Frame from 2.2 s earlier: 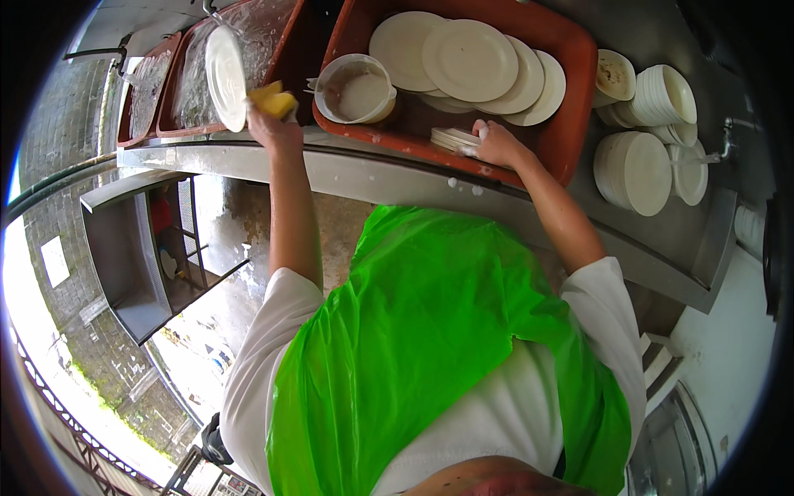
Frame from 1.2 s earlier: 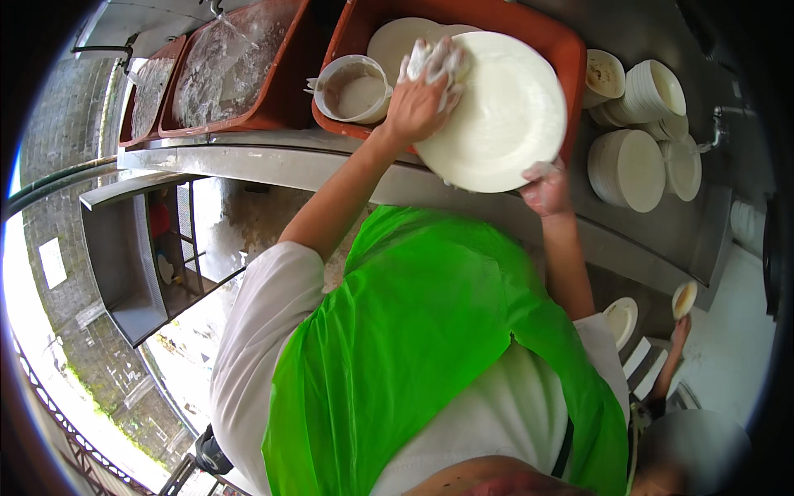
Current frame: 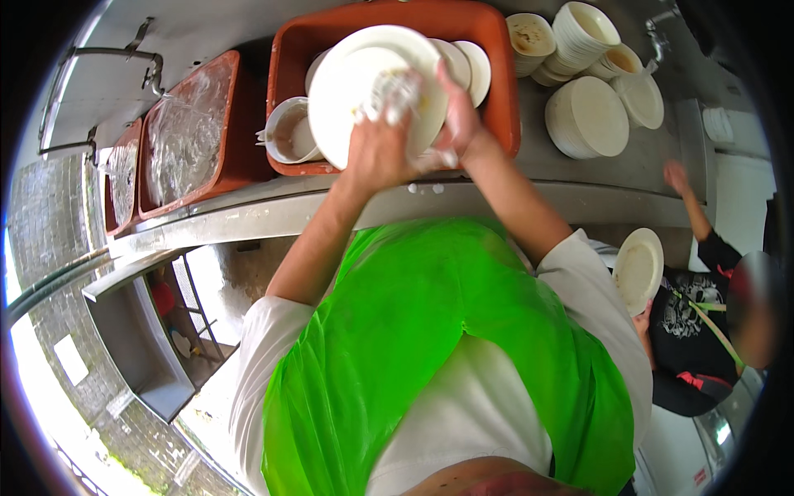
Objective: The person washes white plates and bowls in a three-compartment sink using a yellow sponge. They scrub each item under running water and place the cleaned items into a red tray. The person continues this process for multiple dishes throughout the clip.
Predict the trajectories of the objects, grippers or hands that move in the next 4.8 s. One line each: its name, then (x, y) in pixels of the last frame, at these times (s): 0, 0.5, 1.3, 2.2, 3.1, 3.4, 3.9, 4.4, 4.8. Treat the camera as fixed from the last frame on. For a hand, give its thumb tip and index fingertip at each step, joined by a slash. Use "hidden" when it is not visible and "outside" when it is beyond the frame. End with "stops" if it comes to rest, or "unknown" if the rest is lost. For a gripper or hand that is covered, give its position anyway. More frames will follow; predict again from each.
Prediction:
yellow sponge: (395, 94) (210, 152) (454, 136) (304, 13) (248, 119) (237, 149) (393, 84) (415, 68) (358, 88)
white plate: (376, 98) (197, 135) hidden hidden hidden hidden hidden hidden hidden
white plate: hidden (406, 155) (450, 90) (382, 49) (292, 70) (183, 121) hidden hidden hidden
white deep plate: (474, 72) (474, 72) (474, 72) (474, 72) (474, 72) (471, 62) (484, 93) (458, 92) (424, 100)
left hand: (397, 116)/(395, 87) (199, 160)/(206, 148) (444, 148)/(454, 120) (332, 13)/(312, 5) (249, 100)/(240, 94) (220, 149)/(223, 133) (405, 89)/(385, 74) (429, 99)/(427, 60) (388, 88)/(375, 74)
right hand: (444, 61)/(397, 68) (408, 164)/(415, 148) (504, 100)/(461, 92) (438, 58)/(406, 54) (450, 61)/(446, 75) (462, 87)/(472, 84) (505, 133)/(496, 118) (488, 148)/(476, 128) (478, 109)/(485, 74)

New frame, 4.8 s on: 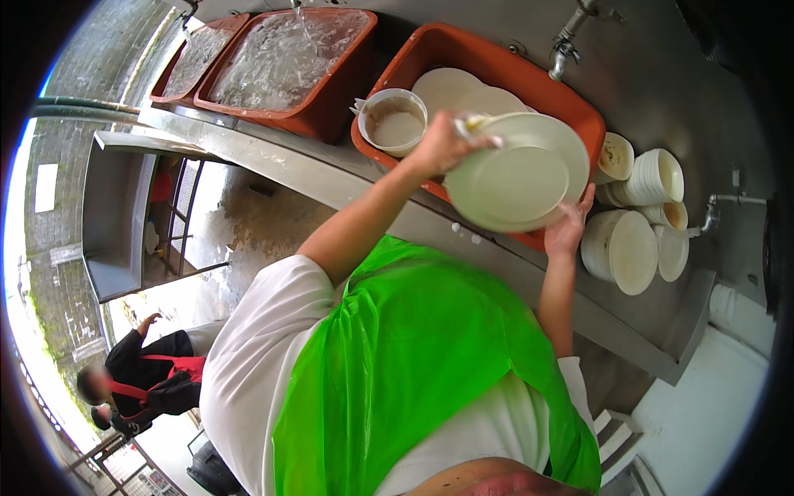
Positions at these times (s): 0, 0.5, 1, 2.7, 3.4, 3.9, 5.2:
yellow sponge: (473, 126) (491, 160) (321, 115) (471, 122) (498, 146) hidden (559, 200)
white deep plate: (517, 171) (526, 159) (334, 62) hidden hidden hidden hidden
white plate: (491, 102) (491, 102) (491, 102) (527, 167) (526, 164) (481, 106) hidden
white plate: hidden hidden (534, 149) (525, 196) (521, 169) (517, 149) (515, 159)
left hand: (498, 144)/(492, 124) (479, 190)/(509, 162) (306, 103)/(321, 98) (488, 137)/(470, 120) (497, 163)/(507, 129) (433, 113)/(424, 100) (531, 195)/(551, 178)
right hand: (550, 202)/(570, 177) (591, 186)/(565, 160) (530, 157)/(537, 162) (537, 228)/(549, 207) (594, 199)/(570, 168) (578, 147)/(540, 128) (540, 209)/(538, 185)

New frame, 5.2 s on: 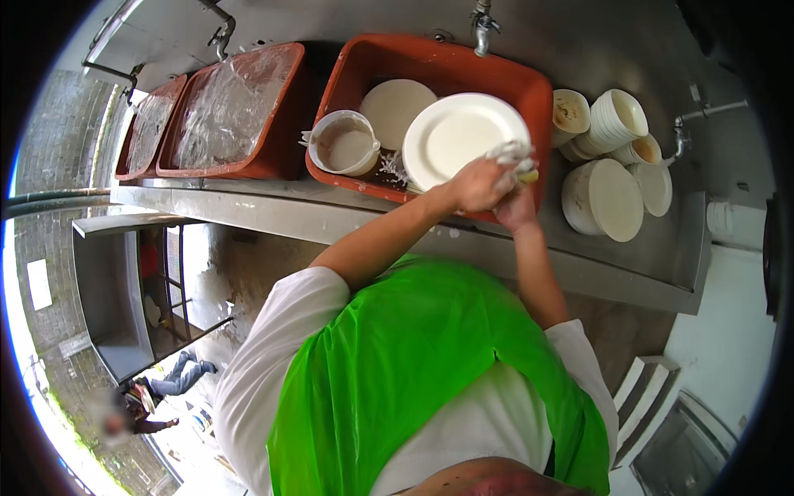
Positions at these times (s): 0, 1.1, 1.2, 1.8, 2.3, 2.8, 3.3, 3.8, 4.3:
yellow sponge: (521, 167) (446, 98) (488, 142) (311, 116) (429, 106) (484, 103) (458, 106) (494, 167) (271, 151)
white plate: (465, 141) (453, 158) (439, 149) (203, 124) (203, 124) (203, 124) (203, 124) (203, 124) hidden
white plate: hidden hidden hidden (468, 140) (462, 150) (468, 146) (487, 116) (498, 140) (264, 107)
left hand: (492, 171)/(507, 149) (457, 129)/(456, 117) (483, 159)/(481, 136) (296, 103)/(305, 98) (440, 111)/(430, 109) (490, 141)/(497, 119) (476, 123)/(468, 102) (488, 186)/(497, 156) (256, 129)/(263, 125)
right hand: (505, 182)/(497, 159) (490, 190)/(479, 162) (493, 164)/(480, 149) (486, 138)/(497, 113) (487, 150)/(481, 149) (510, 179)/(505, 154) (486, 158)/(512, 124) (533, 177)/(517, 146) (462, 133)/(466, 130)

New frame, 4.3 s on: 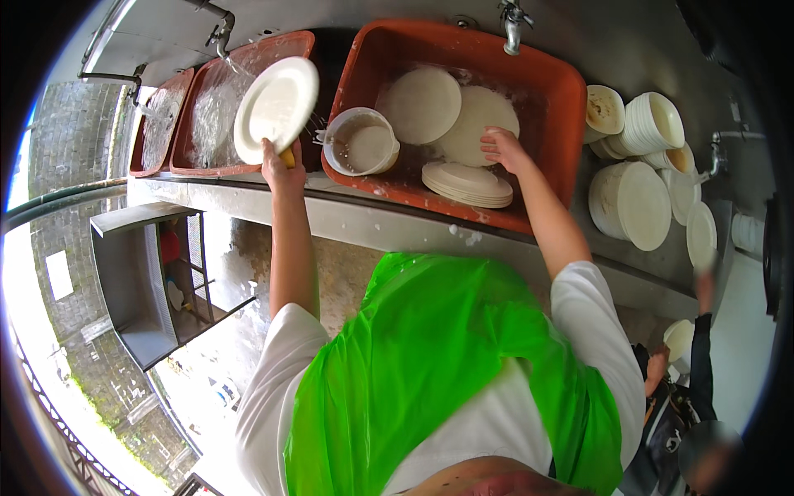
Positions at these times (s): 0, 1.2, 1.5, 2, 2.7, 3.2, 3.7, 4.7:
yellow sponge: (287, 155) (509, 143) (533, 174) (487, 127) (463, 148) (287, 138) (413, 126) (438, 104)
white plate: (478, 125) (530, 150) (519, 152) (516, 115) (503, 140) (234, 110) stops
white plate: hidden hidden hidden hidden hidden (498, 142) (480, 149) (514, 141)
left hand: (269, 133)/(276, 127) (502, 159)/(515, 144) (523, 179)/(530, 153) (488, 147)/(493, 129) (459, 163)/(466, 136) (276, 129)/(286, 119) (405, 106)/(424, 104) (473, 115)/(467, 108)
right hand: (488, 131)/(493, 126) (547, 198)/(536, 176) (532, 205)/(527, 180) (541, 139)/(529, 132) (572, 129)/(533, 120) (513, 143)/(538, 132) (499, 145)/(499, 136) (528, 173)/(554, 133)

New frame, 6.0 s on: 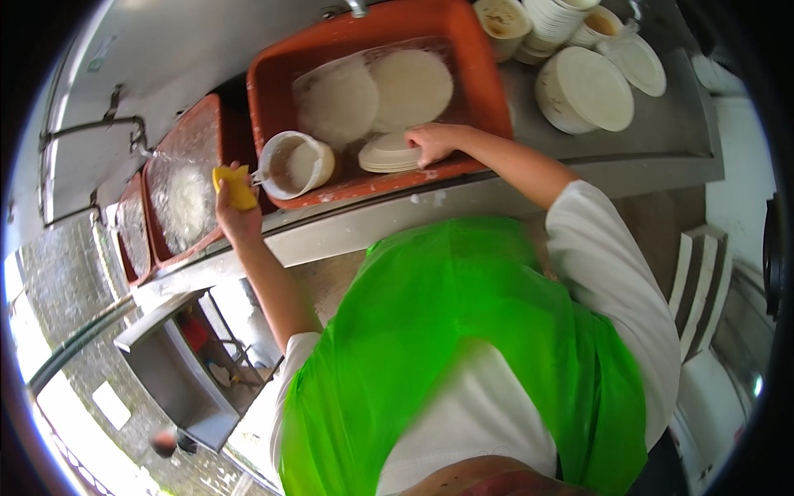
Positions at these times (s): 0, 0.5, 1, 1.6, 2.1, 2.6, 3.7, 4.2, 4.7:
yellow sponge: (234, 186) (267, 170) (422, 116) (287, 119) (349, 107) (283, 133) (201, 198) (293, 144) (381, 87)
white plate: (397, 148) (440, 119) (438, 71) (390, 109) (436, 121) (388, 152) (173, 206) (152, 218) (152, 218)
white plate: hidden (407, 145) hidden hidden hidden hidden (380, 156) (414, 136) (425, 123)
left hand: (221, 183)/(225, 168) (250, 164)/(260, 149) (425, 133)/(427, 104) (316, 101)/(315, 98) (361, 121)/(364, 94) (303, 124)/(303, 114) (210, 188)/(198, 187) (311, 143)/(291, 128) (416, 129)/(405, 119)
right hand: (422, 165)/(412, 146) (437, 108)/(441, 110) (459, 115)/(443, 91) (444, 112)/(453, 74) (450, 160)/(422, 117) (439, 126)/(438, 95) (392, 181)/(403, 153) (433, 132)/(427, 119) (499, 110)/(465, 104)

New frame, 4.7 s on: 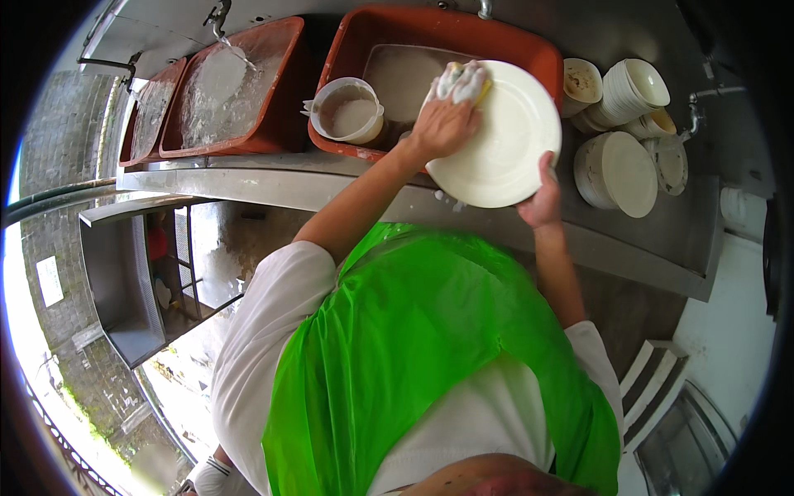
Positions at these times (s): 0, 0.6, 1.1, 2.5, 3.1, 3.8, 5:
yellow sponge: (469, 86) (469, 54) (488, 123) (341, 112) (538, 136) (405, 51) (301, 105)
white plate: (490, 133) (463, 117) (463, 109) hidden hidden hidden hidden
white plate: hidden hidden hidden (464, 94) (503, 129) (465, 109) (218, 88)
white plate: (435, 136) (435, 136) (435, 136) (435, 136) (435, 136) hidden (460, 137)
left hand: (480, 133)/(473, 121) (492, 83)/(484, 65) (501, 158)/(502, 116) (338, 108)/(349, 106) (523, 157)/(549, 127) (432, 61)/(422, 46) (290, 89)/(299, 81)
right hand: (556, 151)/(528, 134) (533, 128)/(503, 111) (533, 99)/(494, 89) (480, 113)/(474, 110) (529, 183)/(522, 149) (515, 161)/(497, 132) (459, 138)/(459, 118)

